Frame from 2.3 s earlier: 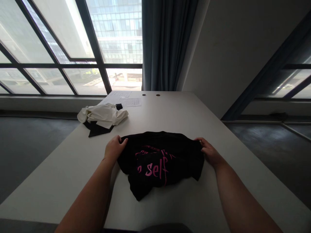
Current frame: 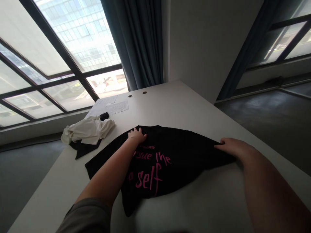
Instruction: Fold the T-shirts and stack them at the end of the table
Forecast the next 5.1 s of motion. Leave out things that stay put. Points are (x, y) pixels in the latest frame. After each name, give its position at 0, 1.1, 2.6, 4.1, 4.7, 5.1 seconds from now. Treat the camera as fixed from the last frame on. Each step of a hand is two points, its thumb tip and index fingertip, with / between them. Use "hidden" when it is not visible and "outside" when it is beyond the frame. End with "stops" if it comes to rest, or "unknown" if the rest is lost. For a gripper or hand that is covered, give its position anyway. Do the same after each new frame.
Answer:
black T-shirt with pink lettering: (153, 163) (151, 153) (149, 150) (144, 149) (148, 157) (151, 160)
left hand: (147, 134)/(140, 128) (142, 124)/(137, 120) (142, 120)/(136, 117) (121, 169)/(120, 161) (122, 181)/(128, 172) (140, 202)/(145, 198)
right hand: (214, 145)/(220, 147) (210, 139)/(208, 138) (200, 120)/(203, 120) (163, 171)/(159, 169) (199, 155)/(195, 154) (213, 171)/(208, 173)

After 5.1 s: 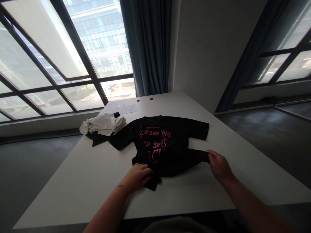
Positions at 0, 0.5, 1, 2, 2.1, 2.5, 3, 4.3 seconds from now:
black T-shirt with pink lettering: (159, 146) (160, 156) (160, 159) (164, 161) (163, 160) (165, 159) (167, 155) (166, 154)
left hand: (149, 177)/(153, 175) (116, 185)/(118, 193) (135, 186)/(137, 181) (141, 170)/(143, 161) (142, 164)/(142, 153) (151, 145)/(149, 137) (155, 127)/(151, 123) (152, 118)/(149, 115)
right hand: (207, 155)/(203, 157) (231, 171)/(227, 169) (203, 172)/(198, 168) (188, 145)/(185, 139) (191, 139)/(189, 133) (193, 130)/(191, 127) (197, 125)/(194, 122) (163, 115)/(164, 113)

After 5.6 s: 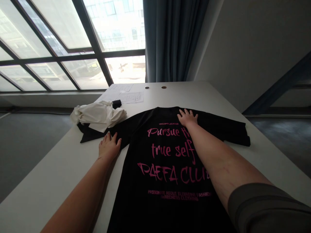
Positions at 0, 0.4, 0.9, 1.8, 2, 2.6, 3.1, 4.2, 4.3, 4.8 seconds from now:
black T-shirt with pink lettering: (173, 168) (174, 167) (173, 167) (171, 168) (171, 167) (170, 166) (173, 166) (167, 166) (167, 166) (174, 171)
left hand: (119, 140)/(115, 133) (120, 135)/(117, 128) (112, 117)/(109, 106) (148, 114)/(145, 110) (148, 113)/(145, 109) (147, 113)/(145, 110) (185, 144)/(183, 136) outside outside (162, 137)/(159, 129)

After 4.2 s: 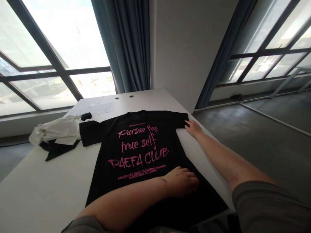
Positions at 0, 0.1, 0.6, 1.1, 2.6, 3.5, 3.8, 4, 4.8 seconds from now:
left hand: (197, 191)/(196, 189) (195, 190)/(195, 186) (130, 136)/(128, 130) (128, 131)/(126, 127) (142, 145)/(143, 140) (124, 196)/(128, 179) (110, 206)/(116, 187) (103, 214)/(109, 194) (122, 157)/(122, 148)
right hand: (186, 125)/(185, 121) (186, 125)/(186, 121) (166, 129)/(167, 124) (174, 149)/(176, 141) (200, 172)/(200, 174) (153, 161)/(151, 151) (157, 144)/(158, 137) (161, 140)/(163, 133) (165, 138)/(167, 132)

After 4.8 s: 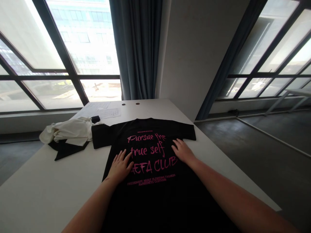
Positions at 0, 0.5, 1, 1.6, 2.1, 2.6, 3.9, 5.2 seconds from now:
right hand: (173, 145)/(174, 140) (190, 130)/(193, 129) (188, 127)/(187, 124) (158, 136)/(157, 127) (163, 128)/(166, 125) (164, 123)/(168, 120) (168, 141)/(172, 135) (154, 151)/(153, 143)

